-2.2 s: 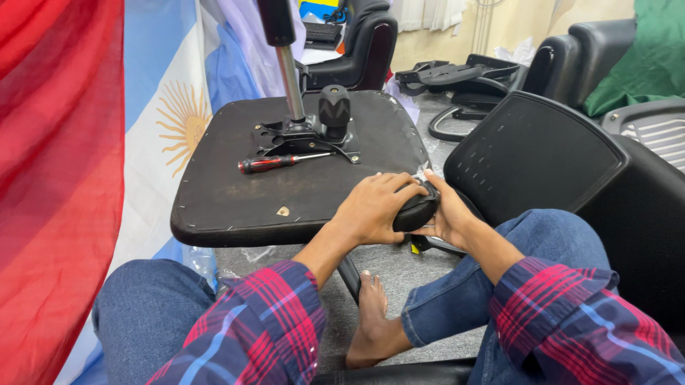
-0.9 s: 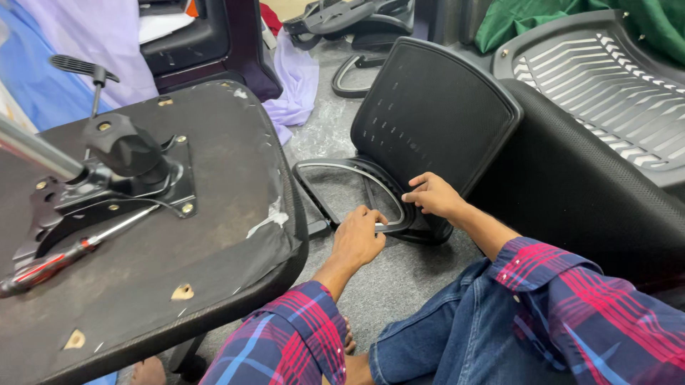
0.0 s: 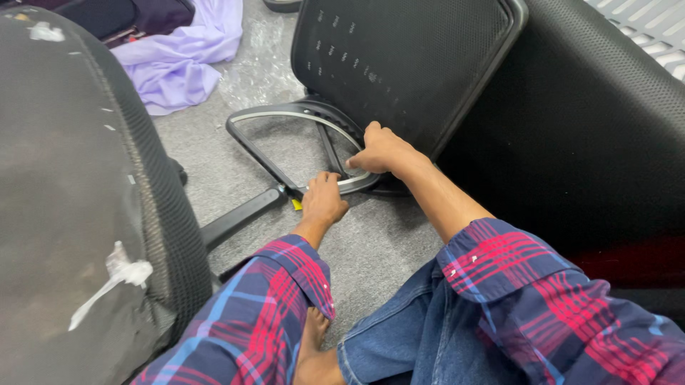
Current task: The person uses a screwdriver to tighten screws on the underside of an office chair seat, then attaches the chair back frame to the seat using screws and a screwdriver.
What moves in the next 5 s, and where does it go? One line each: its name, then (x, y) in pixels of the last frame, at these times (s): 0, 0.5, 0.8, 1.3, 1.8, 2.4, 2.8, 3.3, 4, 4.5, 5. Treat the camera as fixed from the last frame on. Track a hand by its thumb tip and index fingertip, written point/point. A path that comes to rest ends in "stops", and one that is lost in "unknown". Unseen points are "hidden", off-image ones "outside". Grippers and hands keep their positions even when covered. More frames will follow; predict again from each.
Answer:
black loop armrest with silver trim: (305, 148) (287, 141) (305, 140) (365, 146) (422, 180) (427, 191) (436, 198) (439, 219) (437, 182) (433, 189) (422, 191)
black chair seat with gas lift: (70, 203) (70, 203) (70, 203) (70, 203) (70, 203) (70, 203) (70, 203) (70, 203) (70, 203) (214, 197) (216, 208)
black mesh chair backrest: (401, 70) (401, 70) (401, 70) (401, 70) (496, 109) (486, 102) (509, 120) (477, 194) stops
left hand: (340, 204)/(336, 177) (315, 196)/(311, 179) (314, 189)/(317, 173) (366, 197)/(368, 178) (399, 222)/(407, 205) (405, 236)/(414, 218) (409, 237)/(418, 219) (405, 251)/(419, 235) (377, 234)/(390, 204) (284, 297)/(287, 222) (320, 257)/(321, 193)
right hand: (350, 166)/(376, 134) (343, 173)/(366, 138) (356, 164)/(385, 139) (478, 109)/(486, 105) (488, 161)/(527, 156) (465, 165)/(490, 159) (507, 168)/(528, 197) (471, 184)/(455, 199) (429, 199)/(457, 176) (428, 208)/(451, 177) (423, 216)/(441, 184)

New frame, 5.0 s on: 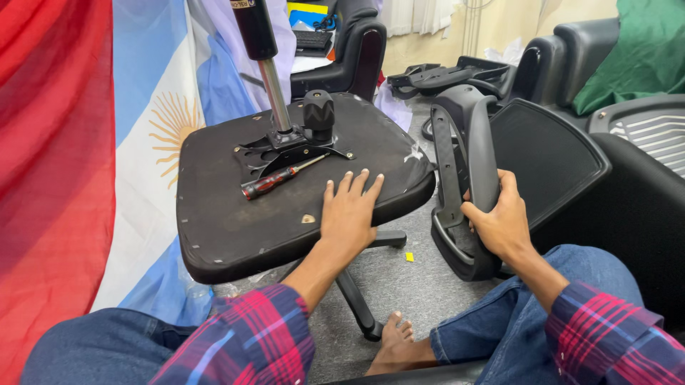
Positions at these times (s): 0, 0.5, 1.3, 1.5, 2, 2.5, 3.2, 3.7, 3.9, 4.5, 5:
black loop armrest with silver trim: (467, 182) (480, 179) (488, 170) (474, 170) (445, 167) (431, 208) (428, 234) (428, 204) (414, 192) (396, 203) (389, 209)
black chair seat with gas lift: (300, 173) (295, 181) (285, 181) stops
left hand: (371, 230)/(380, 176) (418, 198)/(414, 176) (451, 201)/(401, 165) (447, 189)/(403, 137) (375, 157)/(364, 150) (380, 184)/(396, 181) (419, 217)/(419, 205) (418, 196)/(404, 170) (411, 193)/(383, 156) (404, 201)/(369, 162) (386, 212)/(359, 173)
right hand: (466, 203)/(484, 178) (510, 204)/(520, 179) (556, 213)/(523, 193) (526, 203)/(501, 198) (506, 184)/(487, 182) (468, 215)/(452, 221) (444, 192)/(436, 198) (432, 140)/(422, 154) (416, 134)/(413, 145) (393, 165)/(404, 147) (392, 171)/(422, 146)

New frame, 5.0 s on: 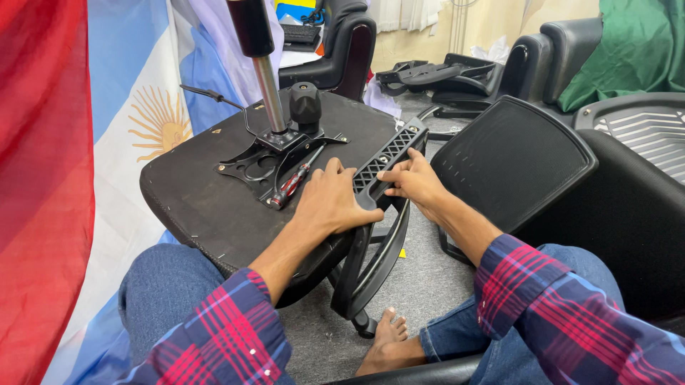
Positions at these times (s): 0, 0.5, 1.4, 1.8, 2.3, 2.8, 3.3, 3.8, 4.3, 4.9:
black loop armrest with silver trim: (380, 214) (377, 220) (368, 226) (372, 221) (377, 217) (354, 227) (323, 245) (321, 248) (311, 266) (311, 266)
left hand: (377, 217)/(349, 177) (364, 228)/(342, 182) (368, 228)/(341, 177) (380, 216)/(350, 163) (389, 211)/(356, 168) (342, 232)/(334, 183) (300, 229)/(299, 196) (309, 229)/(297, 193) (278, 223)/(265, 188) (64, 365)/(23, 331)
right hand: (382, 175)/(412, 149) (406, 177)/(419, 146) (378, 186)/(413, 151) (378, 177)/(402, 158) (377, 178)/(404, 156) (373, 189)/(399, 179) (346, 214)/(351, 187) (347, 221)/(346, 183) (287, 225)/(288, 188) (26, 351)/(6, 287)

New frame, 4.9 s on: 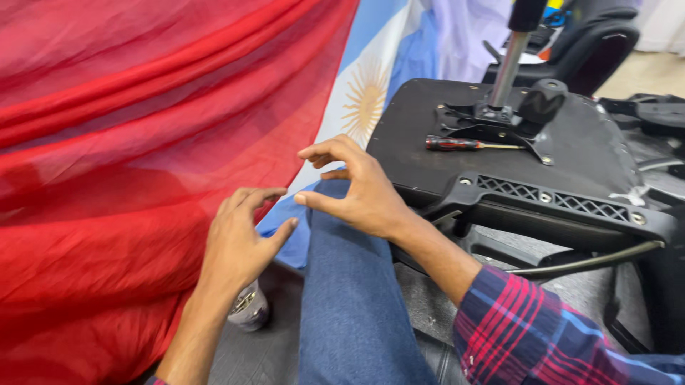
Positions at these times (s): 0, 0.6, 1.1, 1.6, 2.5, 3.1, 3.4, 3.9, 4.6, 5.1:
clear plastic cup of screws with blue print: (247, 305) (228, 296) (275, 238) (458, 172) (527, 185) (517, 198) (522, 208) (519, 220) (493, 154) (398, 99)
small metal screw: hidden hidden hidden hidden hidden hidden hidden hidden (604, 149) (637, 179)
left hand: (293, 225)/(279, 191) (227, 283)/(220, 266) (259, 209)/(266, 207) (434, 126)/(447, 135) (525, 229)/(525, 161) (510, 239)/(514, 178) (516, 246)/(512, 192) (504, 246)/(510, 202) (488, 173)/(474, 124) (407, 111)/(375, 82)
right hand: (299, 201)/(301, 155) (243, 254)/(238, 205) (291, 258)/(283, 212) (454, 207)/(466, 196) (527, 209)/(520, 192) (512, 215)/(504, 206) (494, 229)/(476, 192) (499, 233)/(488, 213) (611, 145)/(604, 141) (621, 173)/(603, 174)

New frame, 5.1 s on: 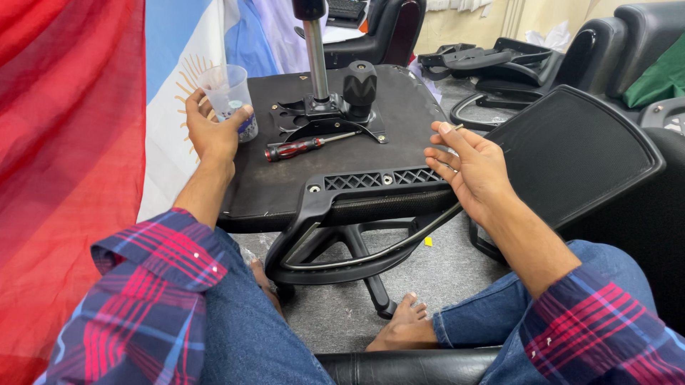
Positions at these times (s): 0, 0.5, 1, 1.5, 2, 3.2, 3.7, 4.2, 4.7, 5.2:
black loop armrest with silver trim: (369, 221) (369, 221) (369, 221) (369, 221) (377, 212) stops
red and black screwdriver: (307, 144) (307, 144) (319, 140) (399, 106) (475, 129) (417, 150) (412, 149) (410, 151) stops
small metal screw: (457, 128) (476, 129) (466, 144) (469, 115) hidden (455, 158) (451, 158) (450, 163) (448, 163) (445, 160)
left hand: (251, 113)/(205, 90) (245, 123)/(208, 111) (302, 152)/(300, 137) (380, 117)/(390, 86) (451, 174)/(433, 130) (430, 188)/(401, 170) (428, 186)/(401, 163) stops
right hand: (444, 127)/(433, 130) (464, 129)/(457, 123) (474, 138)/(470, 133) (478, 111)/(466, 107) (489, 125)/(477, 131) (462, 157)/(461, 149) (455, 161)/(450, 151) (455, 167)/(453, 157) (453, 168)/(453, 160) (449, 163)/(448, 158)

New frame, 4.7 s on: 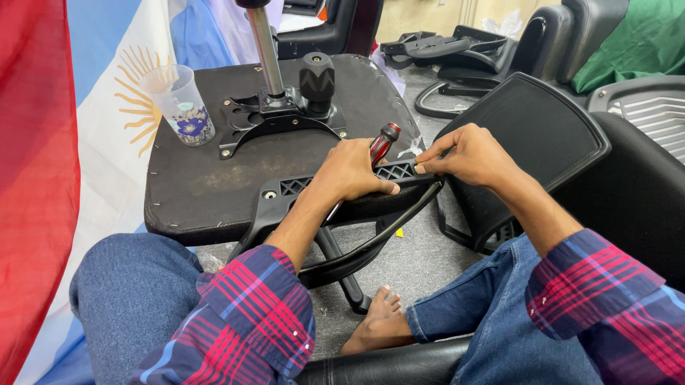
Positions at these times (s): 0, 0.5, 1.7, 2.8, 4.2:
red and black screwdriver: (375, 155) (373, 155) (368, 163) (360, 137) (363, 143)
left hand: (394, 195)/(371, 168) (395, 191)/(371, 164) (386, 200)/(372, 168) (390, 176)/(373, 148) (392, 183)/(375, 155)
right hand: (422, 169)/(421, 161) (418, 164)/(417, 159) (418, 172)/(419, 176) (427, 186)/(417, 171) (419, 168)/(436, 149)

